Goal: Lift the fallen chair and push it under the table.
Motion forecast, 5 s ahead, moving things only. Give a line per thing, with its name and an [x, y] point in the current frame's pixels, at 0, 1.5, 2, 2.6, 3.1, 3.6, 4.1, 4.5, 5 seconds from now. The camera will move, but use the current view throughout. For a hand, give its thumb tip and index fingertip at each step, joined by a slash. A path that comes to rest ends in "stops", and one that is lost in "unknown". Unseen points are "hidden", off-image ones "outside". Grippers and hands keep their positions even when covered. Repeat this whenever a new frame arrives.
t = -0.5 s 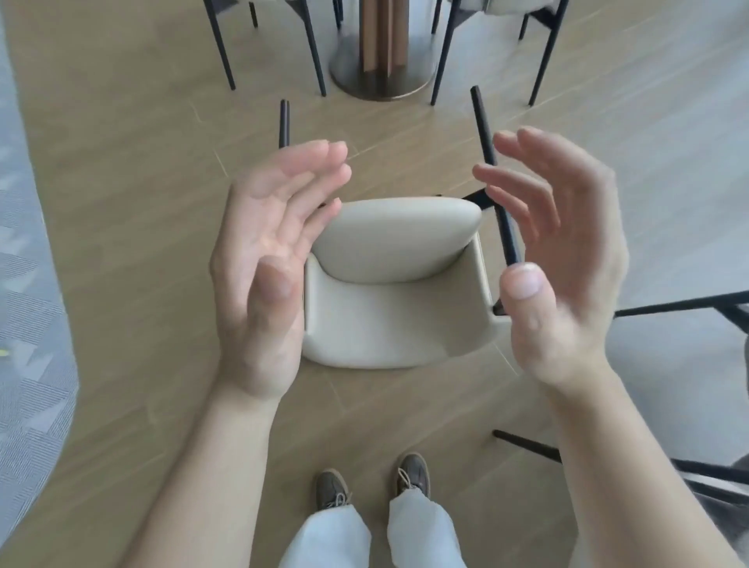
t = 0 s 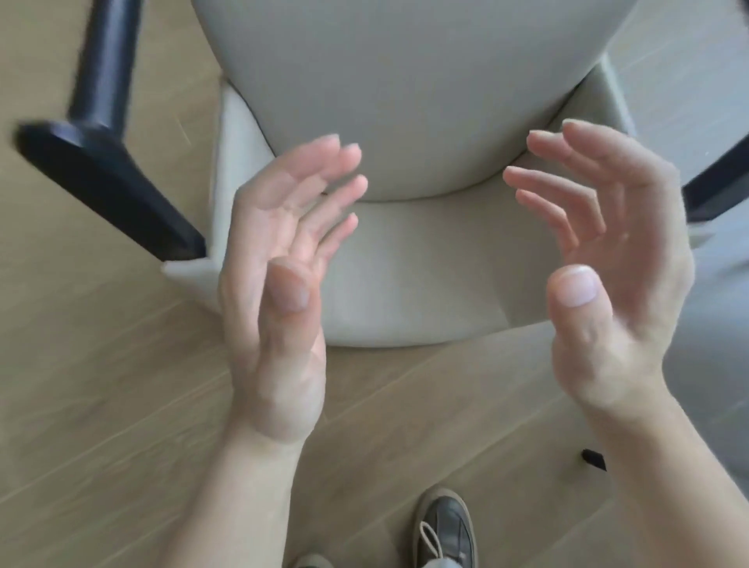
beige padded armchair with black legs: [415, 176] [403, 200] [397, 169] outside outside outside outside outside outside
left hand: [293, 232]/[321, 135] [351, 312]/[334, 308] [293, 296]/[278, 293] outside outside outside outside outside outside
right hand: [512, 245]/[524, 147] [460, 310]/[462, 300] [512, 300]/[521, 295] outside outside outside outside outside outside

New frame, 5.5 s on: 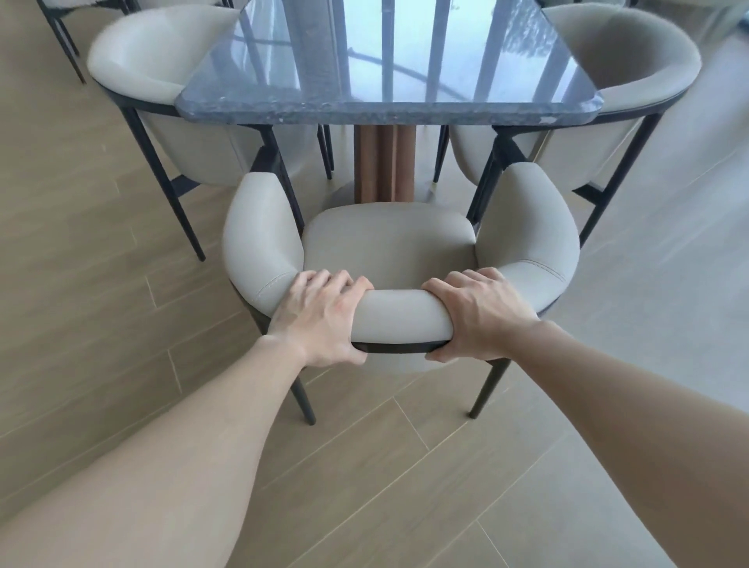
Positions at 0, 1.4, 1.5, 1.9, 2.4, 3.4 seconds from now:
beige padded armchair with black legs: [393, 267] [358, 285] [344, 279] [295, 265] [375, 267] [371, 232]
left hand: [365, 355]/[365, 296] [317, 384]/[322, 325] [300, 379]/[304, 320] [245, 365]/[253, 307] [336, 367]/[339, 309] [326, 316]/[327, 263]
right hand: [426, 361]/[425, 301] [402, 393]/[391, 342] [383, 385]/[374, 335] [324, 361]/[321, 310] [416, 369]/[411, 318] [399, 320]/[394, 274]

